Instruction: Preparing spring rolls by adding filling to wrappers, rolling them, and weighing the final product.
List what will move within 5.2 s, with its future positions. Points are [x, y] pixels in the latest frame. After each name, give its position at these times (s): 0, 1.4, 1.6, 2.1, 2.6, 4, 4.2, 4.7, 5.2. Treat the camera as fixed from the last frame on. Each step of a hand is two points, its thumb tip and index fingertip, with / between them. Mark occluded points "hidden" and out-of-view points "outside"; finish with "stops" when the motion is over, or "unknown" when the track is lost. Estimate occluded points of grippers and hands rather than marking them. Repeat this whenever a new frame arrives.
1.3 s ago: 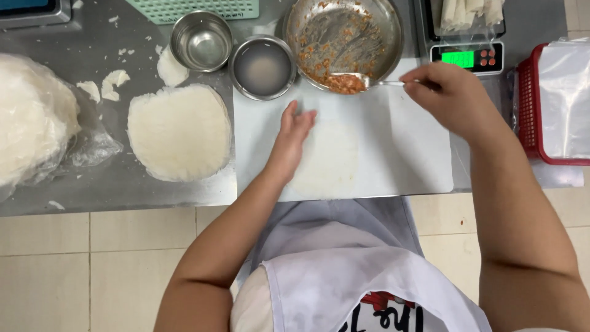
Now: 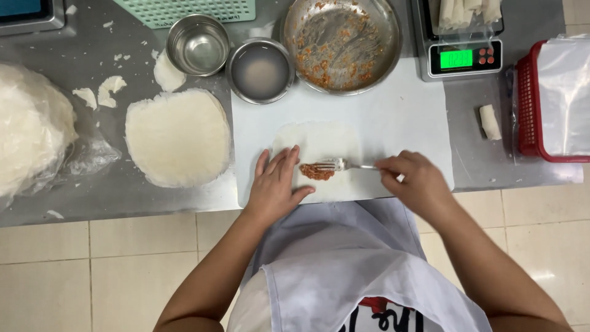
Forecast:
metal fork: [348, 165] [367, 67] stops
thin wrapper made into a short spring roll: [318, 159] [314, 145] [314, 146] [314, 148] [313, 146] [326, 144] [325, 143] [313, 141] [312, 141]
left hand: [313, 190]/[297, 146] [308, 160]/[304, 127] [309, 172]/[307, 144] [310, 172]/[314, 141] [302, 165]/[301, 140] [312, 159]/[307, 137] [315, 158]/[309, 134] [316, 163]/[311, 127] [314, 164]/[313, 145]
right hand: [384, 173]/[380, 167] [313, 151]/[309, 144] [319, 165]/[310, 156] [319, 172]/[314, 156] [327, 155]/[324, 149] [353, 157]/[348, 149] [353, 158]/[346, 150] [327, 161]/[320, 147] [326, 158]/[319, 142]

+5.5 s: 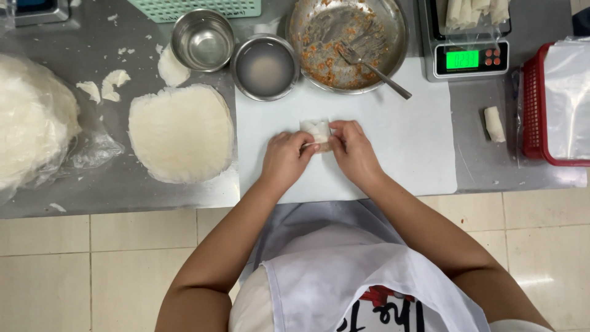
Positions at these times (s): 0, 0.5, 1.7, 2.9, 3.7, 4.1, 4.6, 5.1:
thin wrapper made into a short spring roll: [316, 136] [317, 131] [318, 129] [299, 166] stops
left hand: [315, 146]/[311, 140] [316, 139]/[311, 132] [316, 143]/[319, 133] [294, 184]/[303, 168] stops
right hand: [334, 139]/[334, 127] [326, 149]/[324, 142] [328, 142]/[326, 133] [318, 172]/[308, 150] [324, 85]/[284, 77] [309, 177]/[291, 157] [301, 174]/[288, 160] [299, 174]/[287, 157]

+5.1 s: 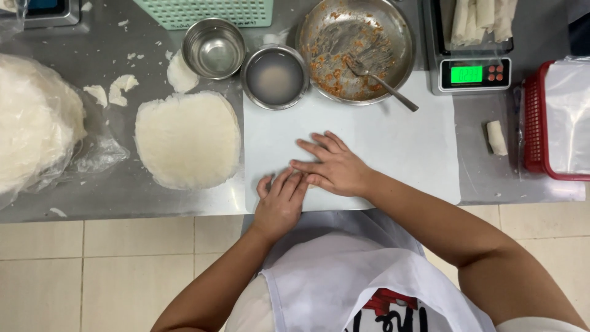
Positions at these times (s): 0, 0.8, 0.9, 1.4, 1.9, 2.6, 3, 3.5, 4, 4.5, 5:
thin wrapper made into a short spring roll: [302, 176] [307, 179] [307, 178] [306, 177] [308, 177] [306, 172] [304, 170] [306, 163] [305, 150] [305, 150] [306, 144]
left hand: [299, 191]/[308, 177] [299, 191]/[308, 178] [299, 190]/[309, 177] [301, 191]/[309, 177] [305, 191]/[303, 180] [302, 167]/[298, 161] [299, 177]/[295, 164] [301, 167]/[301, 160] [297, 159]/[299, 140] [296, 151]/[295, 147] [297, 149]/[298, 141]
right hand: [307, 183]/[294, 166] [299, 177]/[290, 159] [307, 180]/[296, 162] [309, 181]/[299, 166] [316, 190]/[314, 180] [317, 172]/[313, 167] [316, 176]/[312, 165] [318, 171]/[311, 161] [312, 163]/[310, 139] [314, 156]/[313, 145] [311, 152]/[311, 139]

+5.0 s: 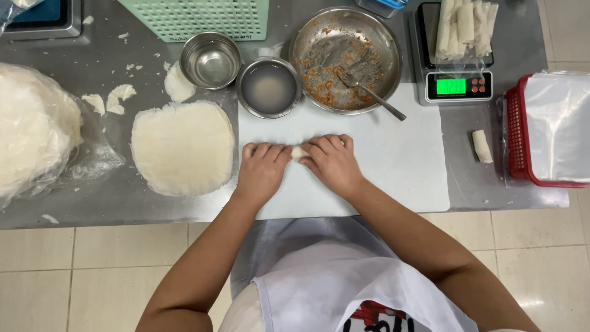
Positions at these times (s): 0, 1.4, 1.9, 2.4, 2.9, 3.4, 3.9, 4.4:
thin wrapper made into a short spring roll: [299, 152] [389, 170] [450, 32] stops
left hand: [289, 157]/[291, 148] [302, 206]/[300, 179] [304, 201]/[299, 180] stops
right hand: [303, 160]/[303, 147] [393, 181]/[390, 173] [463, 29]/[471, 25] [476, 58]/[490, 0] [494, 41]/[484, 3] [501, 28]/outside [490, 37]/[495, 23] [486, 26]/[497, 9]

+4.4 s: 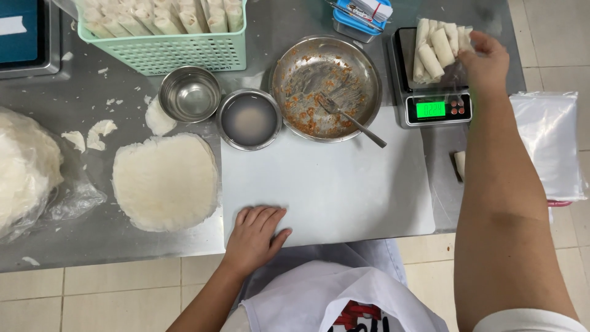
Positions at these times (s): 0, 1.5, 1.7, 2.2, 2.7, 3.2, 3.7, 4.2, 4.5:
thin wrapper made into a short spring roll: [430, 61] [430, 61] [383, 80] [448, 176] stops
long spring roll: hidden [467, 49] [467, 49] [467, 49] [467, 49] [464, 46] [452, 39] stops
right hand: [462, 51]/[470, 35] [395, 109]/[401, 63] [383, 110]/[379, 52] [435, 68]/[431, 20] [500, 41]/[495, 34] [476, 37]/[478, 27] [462, 40]/[458, 34] [450, 38]/[453, 37] [459, 39]/[460, 37]

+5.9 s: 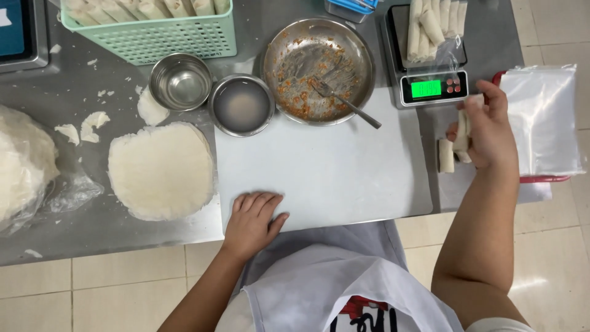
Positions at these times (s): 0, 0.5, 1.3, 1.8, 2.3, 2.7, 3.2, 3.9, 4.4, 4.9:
metal fork: [345, 101] [345, 101] [345, 101] [345, 101] [345, 101] [345, 101] [353, 85] [336, 115] [324, 100] [324, 107]
long spring roll: [466, 124] hidden hidden [459, 150] stops
short spring roll: [431, 28] [431, 28] [455, 128] stops
thin round wrapper: [161, 172] [161, 172] [161, 172] [163, 169] [95, 166] [313, 189] [314, 181] stops
left hand: [286, 215]/[281, 197] [285, 219]/[281, 200] [281, 221]/[280, 203] [193, 185]/[186, 181] [109, 167]/[124, 160] [324, 220]/[321, 194] [308, 200]/[305, 175] [299, 204]/[288, 179] stops
right hand: [478, 99]/[476, 87] [452, 45]/[455, 34] [452, 127]/[471, 108] [308, 202]/[302, 197] [306, 201]/[300, 197] [376, 144]/[375, 139] [388, 98]/[373, 91] [363, 122]/[346, 114] [350, 119]/[340, 106] [346, 120]/[338, 110]

